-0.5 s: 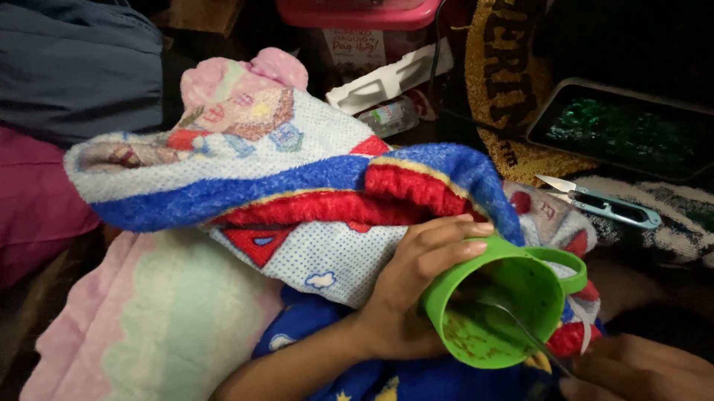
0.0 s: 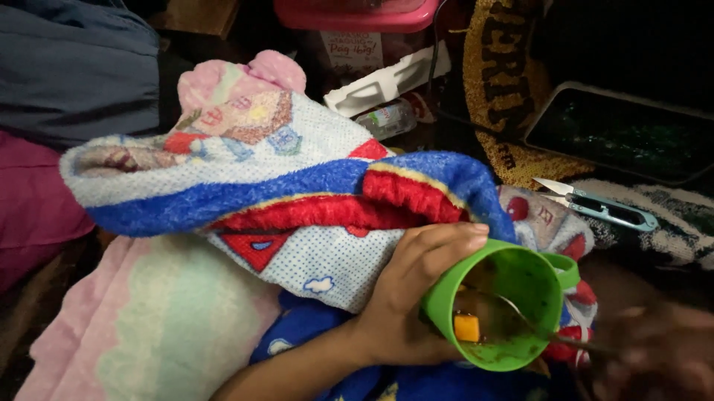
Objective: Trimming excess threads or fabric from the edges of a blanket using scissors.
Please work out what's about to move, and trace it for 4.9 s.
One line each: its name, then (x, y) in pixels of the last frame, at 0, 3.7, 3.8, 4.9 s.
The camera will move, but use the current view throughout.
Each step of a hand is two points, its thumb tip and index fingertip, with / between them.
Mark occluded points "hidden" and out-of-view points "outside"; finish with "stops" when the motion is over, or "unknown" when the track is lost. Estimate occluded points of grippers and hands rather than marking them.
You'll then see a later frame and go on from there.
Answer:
green plastic mug: (499, 303) outside stops
light blue thread snips: (597, 206) (597, 206) (597, 206) (636, 229)
blue, red and white fleece blanket: (316, 209) (356, 193) (355, 192) (350, 188)
left hand: (483, 346)/(474, 244) (506, 276)/(491, 276) (501, 272)/(484, 273) (482, 261)/(477, 242)

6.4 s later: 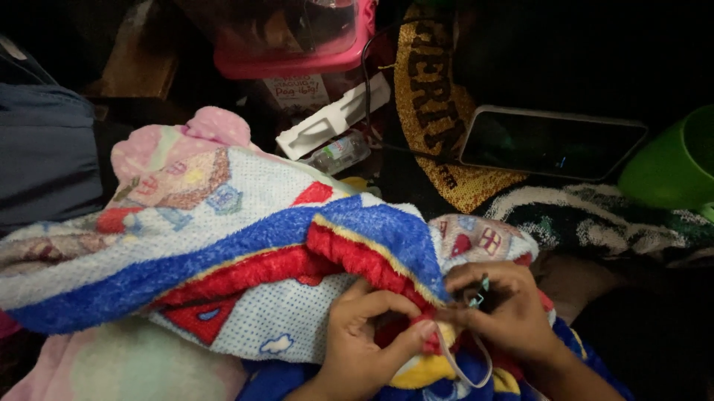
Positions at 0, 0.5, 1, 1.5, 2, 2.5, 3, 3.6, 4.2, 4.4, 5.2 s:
light blue thread snips: (477, 296) (472, 335) (459, 311) (459, 304) (458, 305) (455, 301) (451, 300) (464, 331) (460, 327) (458, 324) (442, 318)
left hand: (432, 322)/(422, 320) (424, 313)/(414, 307) (424, 314)/(414, 312) (424, 311)/(413, 308) (424, 310)/(415, 308) (423, 308)/(413, 305) (421, 307)/(411, 304) (417, 305)/(407, 304) (410, 307)/(403, 306) (408, 304)/(403, 302) (401, 300)/(402, 303)
right hand: (439, 311)/(445, 297) (470, 348)/(440, 322) (481, 311)/(435, 305) (478, 298)/(429, 297) (474, 298)/(437, 294) (474, 297)/(440, 287) (472, 298)/(439, 288) (488, 332)/(452, 327) (485, 320)/(452, 310) (479, 324)/(451, 314) (463, 319)/(445, 316)

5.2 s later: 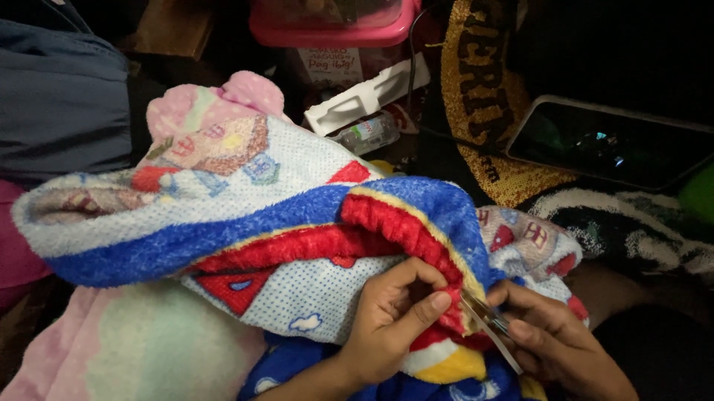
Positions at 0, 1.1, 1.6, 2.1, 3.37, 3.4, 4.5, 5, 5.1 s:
light blue thread snips: (493, 319) (489, 314) (540, 326) (520, 337) (523, 351) (521, 347) (501, 325) (505, 344) (500, 339)
left hand: (449, 294)/(447, 297) (451, 297)/(450, 300) (465, 316)/(463, 316) (495, 339)/(462, 318) (473, 312)/(461, 308) (472, 311)/(461, 308) (471, 309)/(458, 311) (468, 306)/(456, 305) (466, 305)/(457, 303)
right hand: (502, 321)/(480, 314) (494, 317)/(478, 306) (510, 345)/(517, 293) (480, 333)/(483, 319) (539, 371)/(481, 328) (535, 363)/(484, 323) (506, 336)/(482, 310) (521, 355)/(479, 322) (514, 350)/(474, 312)

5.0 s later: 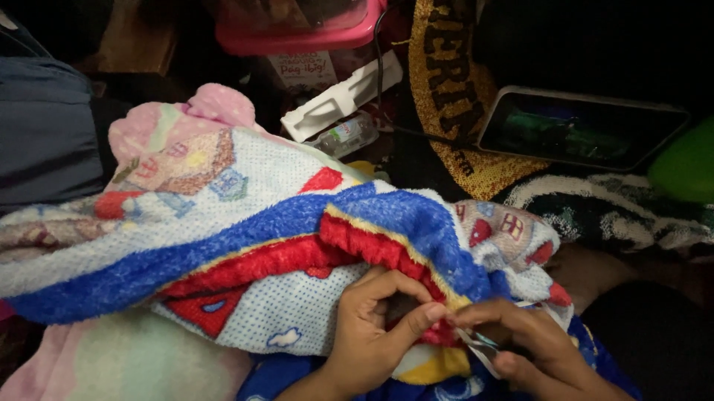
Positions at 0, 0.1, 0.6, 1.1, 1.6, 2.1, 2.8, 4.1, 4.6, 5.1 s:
light blue thread snips: (481, 341) (476, 335) (477, 317) (474, 315) (474, 318) (472, 316) (470, 306) (501, 322) (504, 314) (503, 315)
left hand: (441, 305)/(431, 306) (440, 305)/(431, 304) (431, 294)/(427, 292) (425, 292)/(424, 291) (426, 294)/(425, 292) (427, 295)/(426, 293) (428, 296)/(427, 293) (460, 328)/(443, 316) stops
right hand: (495, 351)/(456, 320) (489, 346)/(451, 310) (486, 319)/(454, 290) (484, 318)/(451, 289) (486, 319)/(454, 292) (481, 323)/(453, 292) (471, 320)/(455, 292) (467, 319)/(470, 304) (472, 309)/(472, 304) (468, 312)/(470, 309)

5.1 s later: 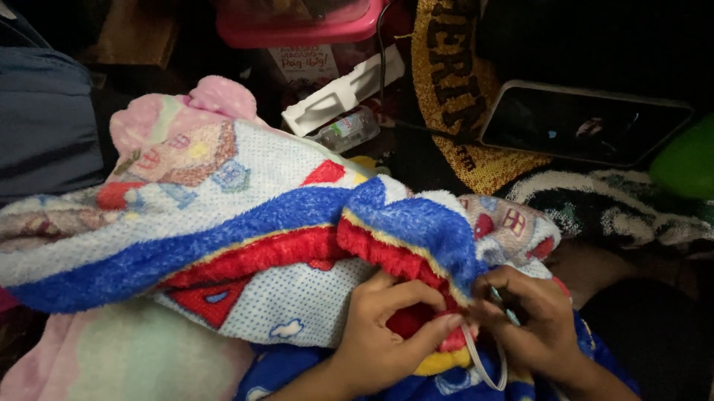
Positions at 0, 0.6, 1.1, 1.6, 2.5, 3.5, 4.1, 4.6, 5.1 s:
light blue thread snips: (504, 307) (482, 331) (476, 311) (473, 307) (476, 311) (477, 303) (511, 320) (503, 317) (508, 305)
left hand: (459, 318)/(444, 313) (444, 300)/(431, 294) (429, 288)/(424, 284) (421, 281)/(420, 281) (424, 287)/(426, 285) (429, 291)/(430, 287) (463, 338)/(449, 307) (455, 323)/(444, 307) (453, 316)/(438, 312)
right hand: (470, 305)/(472, 302) (496, 344)/(454, 306) (483, 314)/(454, 275) (484, 310)/(450, 278) (489, 311)/(457, 286) (483, 319)/(462, 287) (472, 319)/(479, 303) (473, 316)/(473, 302) (479, 307)/(477, 286)

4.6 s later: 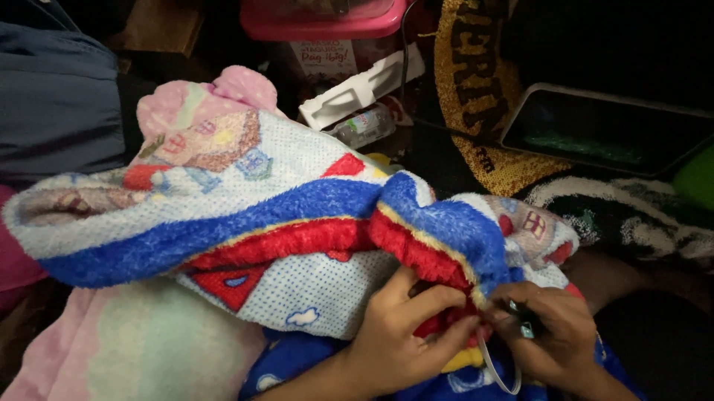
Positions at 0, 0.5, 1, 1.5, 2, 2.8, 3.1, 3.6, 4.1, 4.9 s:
light blue thread snips: (521, 319) (527, 307) (499, 323) (493, 318) (487, 312) (494, 309) (480, 305) (449, 317) (443, 336) (536, 358)
blue, red and white fleece blanket: (311, 229) (311, 229) (310, 230) (309, 231) (309, 230) (310, 231) (297, 248) (260, 307) (251, 306) (309, 248)
left hand: (476, 319)/(465, 303) (473, 313)/(459, 308) (463, 299)/(451, 294) (448, 284)/(445, 286) (445, 284)/(442, 286) (454, 291)/(449, 290) (434, 299)/(432, 299) (391, 347)/(386, 345) (392, 345)/(377, 347) (453, 315)/(438, 313)
right hand: (490, 316)/(490, 302) (497, 307)/(495, 286) (514, 337)/(472, 294) (502, 320)/(471, 273) (495, 322)/(473, 282) (497, 322)/(480, 287) (475, 319)/(462, 290) (417, 350)/(417, 295) (411, 355)/(409, 326) (527, 387)/(484, 318)

